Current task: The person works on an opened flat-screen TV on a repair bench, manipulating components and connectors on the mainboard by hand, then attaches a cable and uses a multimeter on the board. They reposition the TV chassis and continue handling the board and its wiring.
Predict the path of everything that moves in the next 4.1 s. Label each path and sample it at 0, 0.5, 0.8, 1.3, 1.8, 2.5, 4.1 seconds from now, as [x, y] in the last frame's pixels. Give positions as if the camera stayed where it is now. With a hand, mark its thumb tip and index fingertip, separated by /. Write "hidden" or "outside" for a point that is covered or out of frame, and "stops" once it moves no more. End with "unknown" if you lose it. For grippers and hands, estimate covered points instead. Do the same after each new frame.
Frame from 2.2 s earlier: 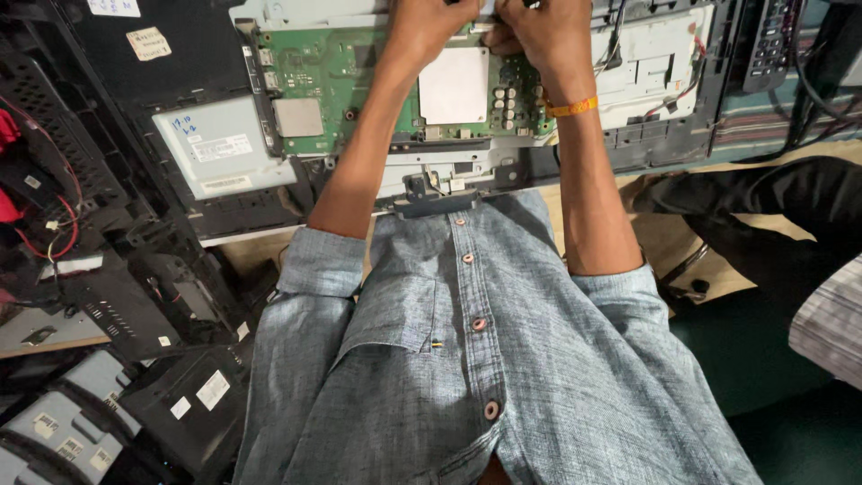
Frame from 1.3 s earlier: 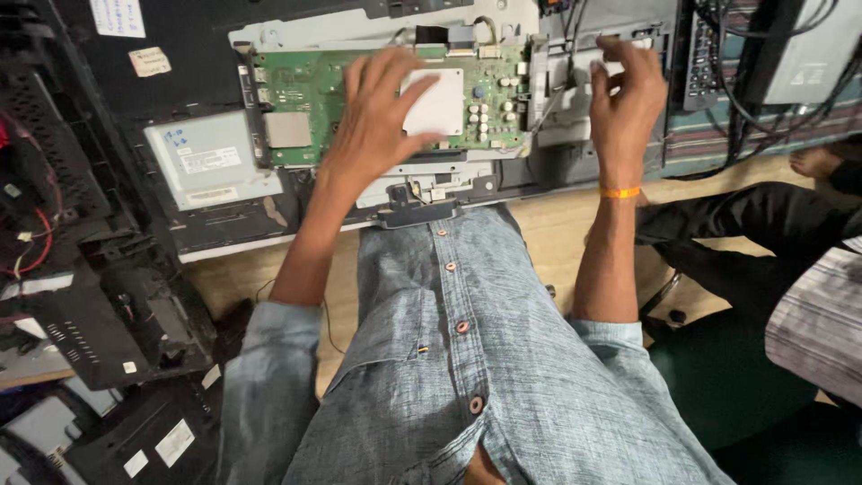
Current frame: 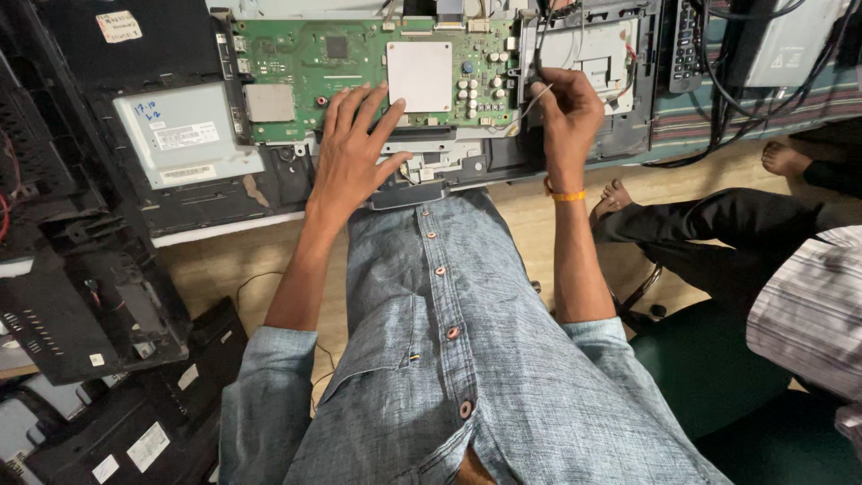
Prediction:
opened flat-screen TV: [343, 34] [343, 34] [343, 34] [343, 34] [343, 34] [357, 27] outside
black power cable with plug: [541, 43] [535, 54] [528, 54] [524, 73] outside outside hidden
left hand: [407, 158]/[401, 103] [412, 157]/[399, 105] [405, 153]/[392, 102] [390, 135]/[366, 99] [263, 193]/[266, 188] [266, 190]/[274, 185] [316, 156]/[319, 74]
right hand: [539, 86]/[544, 79] [533, 91]/[533, 86] [533, 99]/[529, 81] [533, 100]/[541, 62] [545, 164]/[540, 142] [578, 142]/[543, 139] [601, 100]/[578, 88]

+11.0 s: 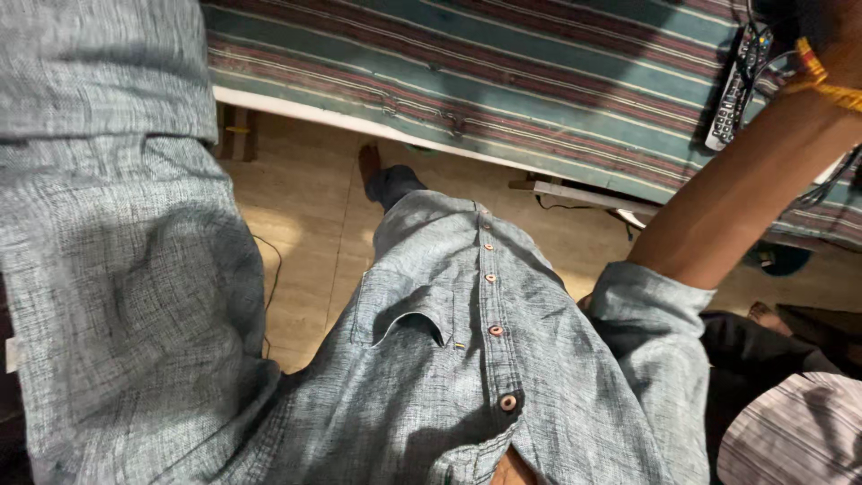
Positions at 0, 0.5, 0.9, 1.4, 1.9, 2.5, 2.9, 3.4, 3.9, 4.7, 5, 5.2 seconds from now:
black power adapter brick: hidden hidden hidden hidden hidden hidden hidden hidden [821, 26] [821, 26] [787, 27] [774, 4]

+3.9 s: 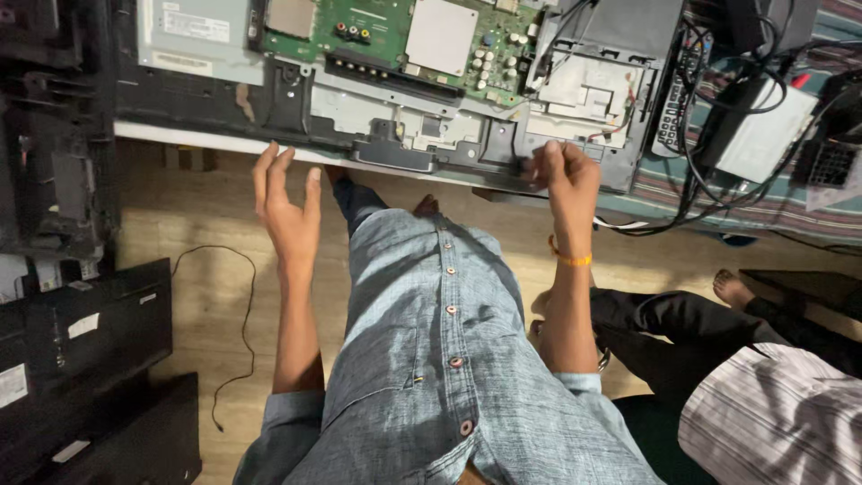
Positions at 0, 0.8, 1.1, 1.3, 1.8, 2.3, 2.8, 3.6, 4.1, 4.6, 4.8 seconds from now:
black power adapter brick: [761, 24] [761, 24] [730, 23] outside outside outside [761, 4] stops
black power cable with plug: [566, 24] [566, 24] [566, 24] [566, 24] [566, 24] [566, 24] [566, 24] outside outside stops
left hand: [315, 172]/[292, 150] [316, 182]/[301, 160] [344, 175]/[337, 155] [436, 204]/[441, 186] [618, 176]/[622, 165] [651, 123]/[649, 112] [634, 167]/[634, 146] [445, 151]/[438, 129] [309, 145]/[295, 124] [274, 128]/[261, 108] [275, 117]/[262, 99]
right hand: [551, 145]/[536, 160] [647, 116]/[657, 105] [686, 48]/[689, 28] [687, 23]/[690, 19] outside [787, 4]/[804, 5] [692, 8]/[700, 4] [529, 99]/[534, 75] [542, 93]/[549, 80] [550, 97]/[559, 84] [554, 93]/[561, 82]

